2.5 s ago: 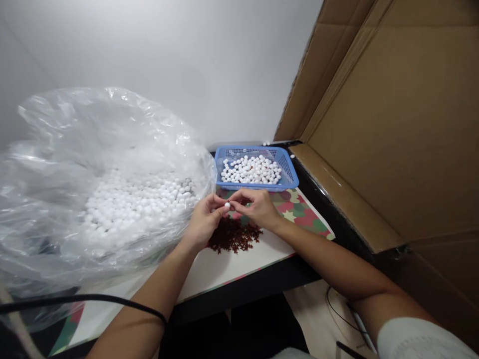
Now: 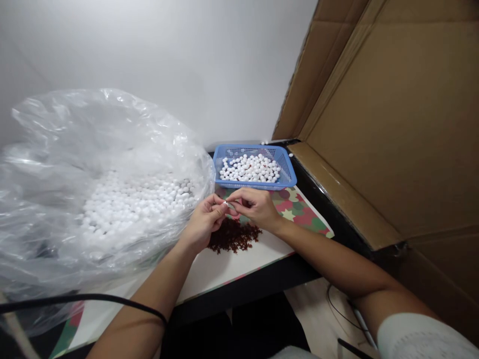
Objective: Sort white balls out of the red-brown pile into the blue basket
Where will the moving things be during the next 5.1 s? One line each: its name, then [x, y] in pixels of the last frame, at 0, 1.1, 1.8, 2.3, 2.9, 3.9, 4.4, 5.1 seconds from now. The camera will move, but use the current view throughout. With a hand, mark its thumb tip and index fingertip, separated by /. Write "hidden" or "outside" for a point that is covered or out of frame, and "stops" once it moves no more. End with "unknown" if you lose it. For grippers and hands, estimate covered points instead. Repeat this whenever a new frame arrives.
small white ball: [227, 204] [231, 188] hidden hidden hidden hidden hidden hidden
left hand: [231, 202]/[225, 208] [214, 189]/[220, 202] [220, 194]/[222, 202] [228, 202]/[226, 201] [230, 206]/[230, 204] [226, 211]/[225, 206] [228, 202]/[228, 196] [230, 204]/[227, 202]
right hand: [230, 204]/[226, 204] [231, 191]/[231, 189] [243, 207]/[237, 210] [237, 210]/[236, 211] [229, 207]/[232, 207] [239, 208]/[235, 210] [241, 204]/[236, 206] [231, 204]/[233, 204]

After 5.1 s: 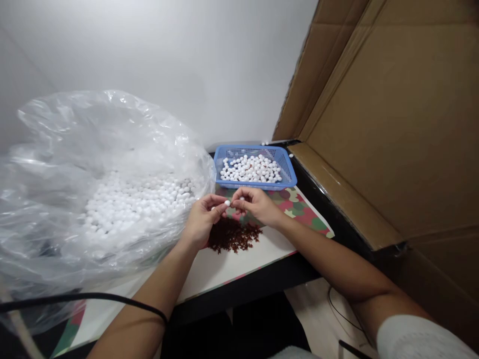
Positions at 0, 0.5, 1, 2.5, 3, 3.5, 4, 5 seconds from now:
right hand: [231, 204]/[234, 204] [230, 205]/[235, 205] [230, 205]/[234, 206] [235, 214]/[237, 215] [234, 202]/[234, 198] [233, 201]/[232, 201] stops

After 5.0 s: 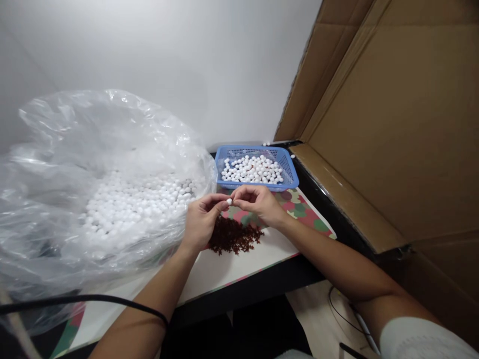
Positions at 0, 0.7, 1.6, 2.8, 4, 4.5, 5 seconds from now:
left hand: [230, 202]/[230, 199] [225, 199]/[219, 192] [155, 177]/[154, 177] [228, 198]/[229, 206] [226, 196]/[229, 199] [224, 198]/[227, 196] [226, 201]/[228, 200]
right hand: [234, 204]/[236, 203] [232, 204]/[227, 194] [236, 218]/[230, 220] [233, 203]/[235, 204] [232, 200]/[229, 196] [233, 220]/[227, 221] [233, 210]/[235, 211]

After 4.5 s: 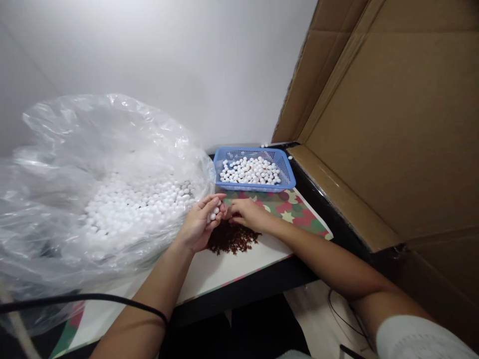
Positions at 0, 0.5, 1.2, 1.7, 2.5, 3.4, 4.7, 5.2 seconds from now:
small white ball: hidden hidden hidden [213, 207] [223, 205] [226, 204] [227, 202] hidden
left hand: [222, 199]/[225, 197] [224, 202]/[226, 200] [228, 204]/[223, 209] [216, 193]/[217, 199] [225, 202]/[227, 200] [226, 202]/[227, 200] [228, 203]/[226, 205] [192, 185]/[198, 195]
right hand: [231, 221]/[225, 222] [231, 211]/[233, 212] [227, 207]/[231, 207] [230, 198]/[229, 204] [230, 204]/[232, 203] [230, 202]/[233, 204] [231, 199]/[227, 199] [242, 167]/[246, 166]

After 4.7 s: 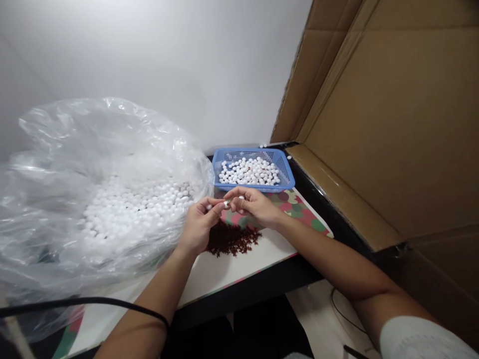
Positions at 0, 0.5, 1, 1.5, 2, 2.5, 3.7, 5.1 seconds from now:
small white ball: hidden hidden [200, 205] [218, 205] [222, 206] [224, 210] hidden hidden
small white ball: hidden hidden hidden hidden hidden hidden [208, 199] [225, 212]
left hand: [226, 204]/[225, 207] [190, 188]/[196, 197] [201, 196]/[199, 196] [221, 205]/[220, 202] [224, 205]/[225, 205] [225, 207]/[227, 207] [213, 202]/[212, 194] [228, 209]/[223, 214]
right hand: [230, 200]/[226, 201] [241, 168]/[244, 167] [219, 202]/[221, 204] [227, 202]/[227, 202] [227, 205]/[228, 207] [226, 208]/[229, 208] [221, 203]/[221, 205] [227, 211]/[224, 211]

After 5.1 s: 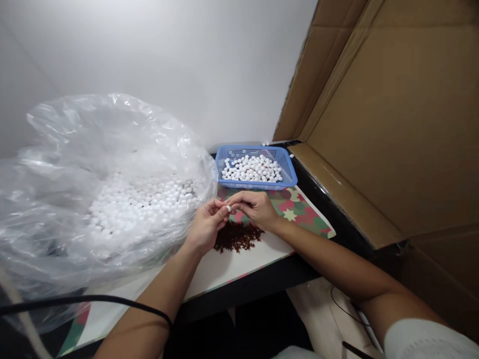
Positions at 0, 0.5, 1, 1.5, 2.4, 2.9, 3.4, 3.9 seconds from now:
small white ball: hidden hidden [224, 211] [226, 204] [229, 205] [230, 207] [232, 204] hidden
left hand: [231, 206]/[227, 210] [206, 188]/[216, 210] [229, 212]/[227, 208] [233, 206]/[231, 198] [231, 205]/[231, 205] [233, 207]/[232, 207] [231, 202]/[224, 203] [230, 204]/[229, 199]
right hand: [231, 207]/[228, 207] [245, 171]/[244, 168] [238, 237]/[232, 224] [237, 209]/[234, 209] [235, 207]/[234, 205] [233, 208]/[235, 207] [233, 206]/[231, 200] [235, 212]/[230, 213]

